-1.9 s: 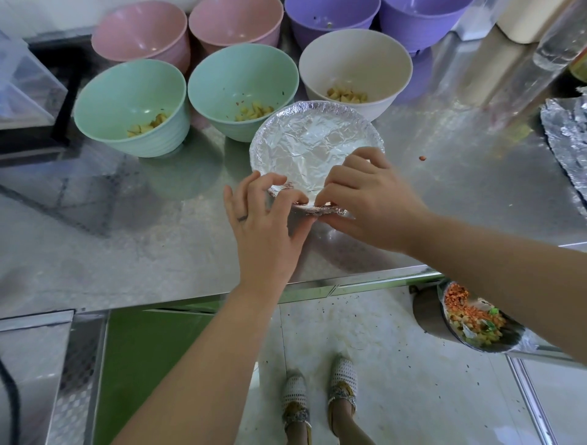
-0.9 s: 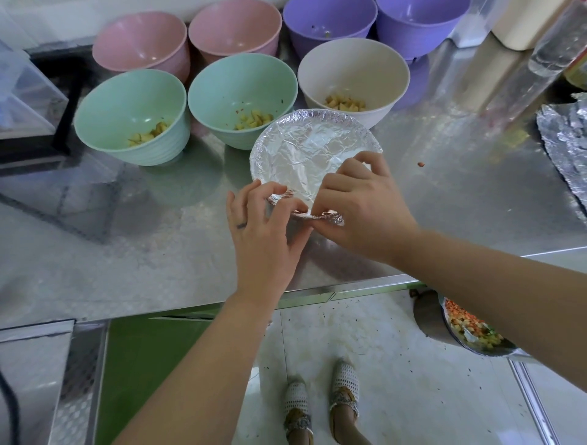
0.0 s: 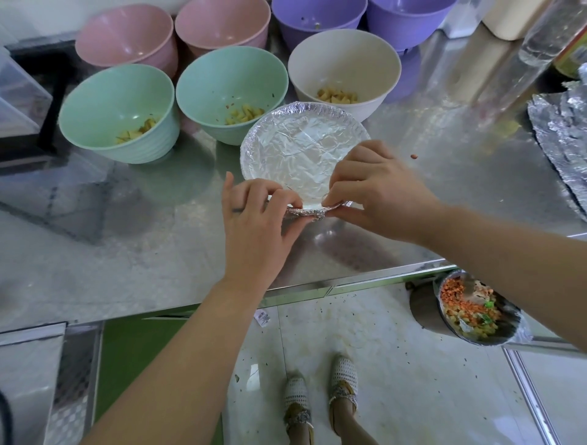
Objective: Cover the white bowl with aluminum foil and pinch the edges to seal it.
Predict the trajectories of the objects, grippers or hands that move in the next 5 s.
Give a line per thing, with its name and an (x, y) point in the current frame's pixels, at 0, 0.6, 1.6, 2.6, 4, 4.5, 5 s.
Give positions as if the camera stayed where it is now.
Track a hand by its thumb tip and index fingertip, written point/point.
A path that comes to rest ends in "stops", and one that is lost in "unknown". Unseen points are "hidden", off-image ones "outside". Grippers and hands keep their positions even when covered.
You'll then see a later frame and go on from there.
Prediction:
foil-covered white bowl: (306, 158) (307, 158) (311, 162) (306, 159) (319, 161) stops
left hand: (307, 214)/(288, 207) (301, 216)/(289, 206) (310, 214)/(301, 212) (332, 215)/(327, 177) (307, 222)/(287, 216) (318, 219)/(303, 220) (303, 221)/(294, 225)
right hand: (326, 204)/(331, 204) (302, 207)/(320, 203) (320, 206)/(330, 209) (325, 223)/(343, 164) (336, 219)/(341, 215) (332, 218)/(336, 214) (332, 218)/(334, 214)

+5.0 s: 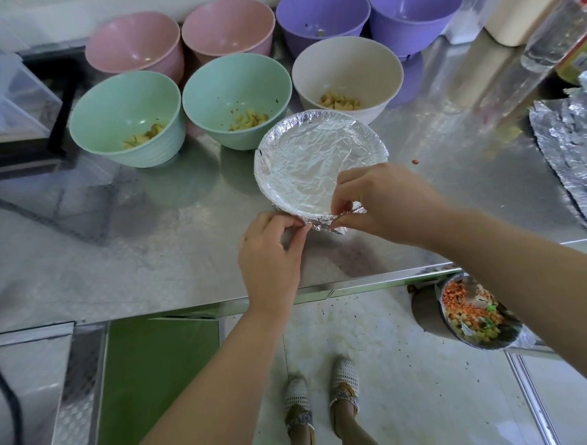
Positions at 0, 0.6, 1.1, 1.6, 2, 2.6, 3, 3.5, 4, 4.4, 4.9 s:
foil-covered white bowl: (321, 166) (320, 166) (316, 162) (319, 167) (321, 172) (321, 171) (321, 171) (318, 169) (327, 176) (329, 176) (332, 173)
left hand: (305, 225)/(297, 229) (296, 218)/(289, 203) (297, 213)/(291, 202) (310, 221)/(297, 207) (317, 225)/(295, 209) (346, 222)/(282, 170) (339, 218)/(276, 173) (318, 212)/(278, 182) (289, 209)/(264, 170) (286, 203)/(263, 170) (285, 196)/(274, 162)
right hand: (334, 222)/(336, 218) (325, 223)/(341, 215) (326, 207)/(337, 200) (328, 208)/(339, 208) (320, 222)/(331, 213) (375, 181)/(355, 154) (371, 181)/(357, 150) (370, 160)/(349, 141) (372, 148)/(369, 153) (368, 149)/(362, 151) (384, 185)/(381, 187)

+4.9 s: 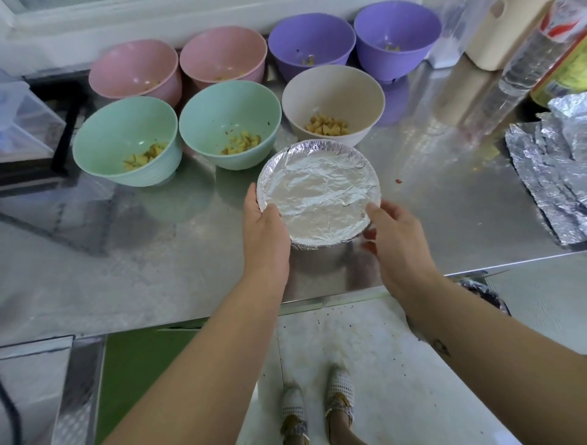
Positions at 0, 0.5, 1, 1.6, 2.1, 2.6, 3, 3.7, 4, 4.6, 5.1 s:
foil-covered white bowl: (318, 194) (351, 188) (475, 96) (447, 75) (454, 77) (468, 78) stops
white bowl with diced food: (333, 105) (333, 105) (333, 105) (333, 105) (333, 105) (334, 100) (356, 137) (352, 184) stops
aluminum foil sheet: (572, 124) (572, 124) (572, 124) (572, 124) (572, 124) (572, 124) (572, 124) (572, 124) (572, 124) (572, 124) outside
left hand: (274, 216)/(265, 183) (305, 217)/(295, 183) (415, 131)/(416, 112) (414, 98)/(409, 100) (410, 95)/(409, 97) (361, 137)/(355, 135) (364, 180)/(368, 178) (433, 198)/(434, 198) (506, 170)/(510, 169) (567, 105)/(546, 126) (484, 94)/(492, 93)
right hand: (367, 205)/(366, 206) (395, 208)/(386, 204) (512, 130)/(503, 128) (482, 111)/(473, 107) (480, 122)/(469, 117) (489, 117)/(480, 121) (398, 149)/(399, 143) (489, 173)/(479, 174) (557, 170)/(556, 154) (550, 168)/(572, 125) (489, 188)/(481, 147)

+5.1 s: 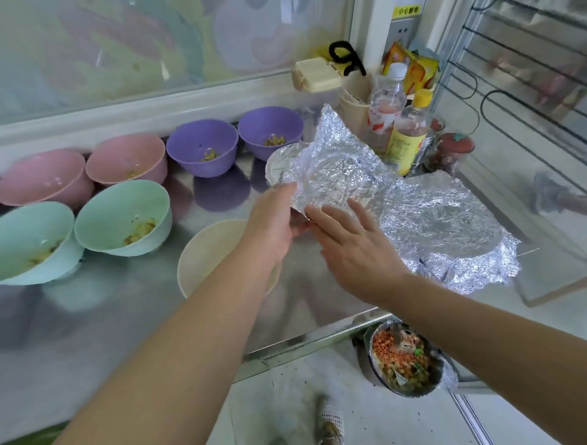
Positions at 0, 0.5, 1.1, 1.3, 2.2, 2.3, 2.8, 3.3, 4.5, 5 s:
aluminum foil sheet: (339, 174) (243, 211) (249, 249) (257, 247) (251, 261) (251, 261) (249, 266) (251, 269) (251, 277) (254, 279)
left hand: (300, 188)/(307, 186) (164, 266)/(175, 253) (146, 270)/(141, 241) (218, 261)/(208, 228) (226, 263)/(219, 233) (225, 263)/(216, 233) (225, 263)/(213, 234) (222, 260)/(214, 234) (206, 248)/(207, 225) (208, 246)/(209, 225)
right hand: (328, 253)/(313, 223) (279, 215)/(288, 205) (284, 245)/(282, 218) (286, 245)/(284, 219) (224, 258)/(228, 228) (222, 257)/(226, 227) (221, 260)/(224, 229) (220, 254)/(221, 225) (239, 239)/(235, 213) (239, 239)/(235, 215)

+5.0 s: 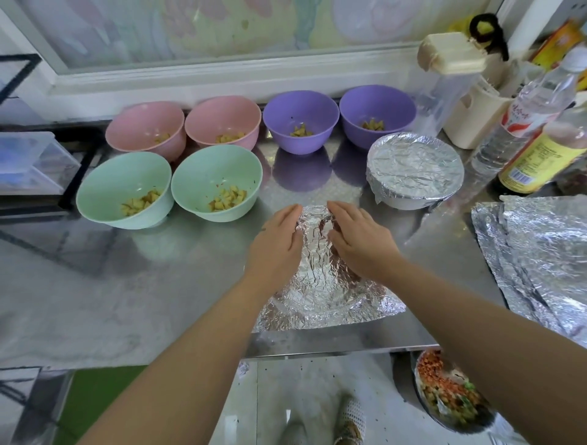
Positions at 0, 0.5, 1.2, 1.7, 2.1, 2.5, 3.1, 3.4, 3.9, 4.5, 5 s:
left hand: (297, 229)/(299, 206) (320, 259)/(307, 226) (330, 312)/(312, 229) (330, 319)/(313, 237) (298, 245)/(276, 222) (281, 253)/(273, 227) (297, 222)/(304, 203) (299, 222)/(306, 203) (328, 299)/(311, 241) (330, 312)/(310, 247) (303, 300)/(298, 285)
right hand: (330, 228)/(328, 201) (323, 256)/(331, 215) (326, 316)/(326, 228) (324, 321)/(325, 235) (343, 232)/(358, 206) (354, 235)/(356, 211) (325, 221)/(313, 204) (321, 224)/(313, 202) (329, 309)/(327, 226) (327, 313)/(331, 232) (328, 313)/(323, 294)

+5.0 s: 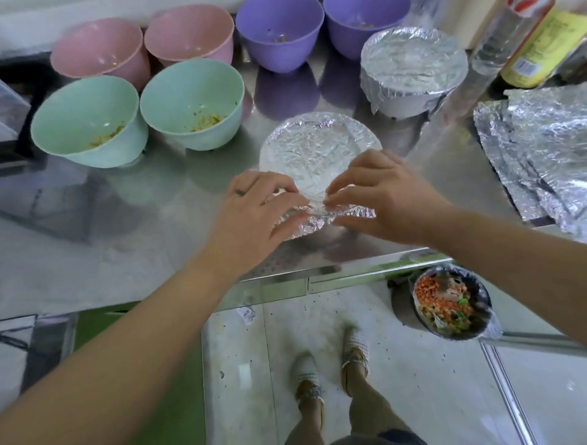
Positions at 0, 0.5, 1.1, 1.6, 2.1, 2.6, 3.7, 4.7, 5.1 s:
left hand: (306, 211)/(298, 199) (318, 236)/(302, 224) (307, 222)/(309, 219) (323, 222)/(313, 218) (313, 218)/(314, 218) (310, 204)/(303, 204) (312, 205)/(302, 202) (313, 212)/(307, 201) (317, 205)/(309, 203)
right hand: (333, 221)/(326, 204) (324, 219)/(327, 214) (326, 217)/(326, 211) (327, 210)/(330, 210) (324, 212)/(328, 210) (323, 209)/(329, 208) (328, 207)/(334, 204) (337, 216)/(328, 200) (327, 206)/(338, 199)

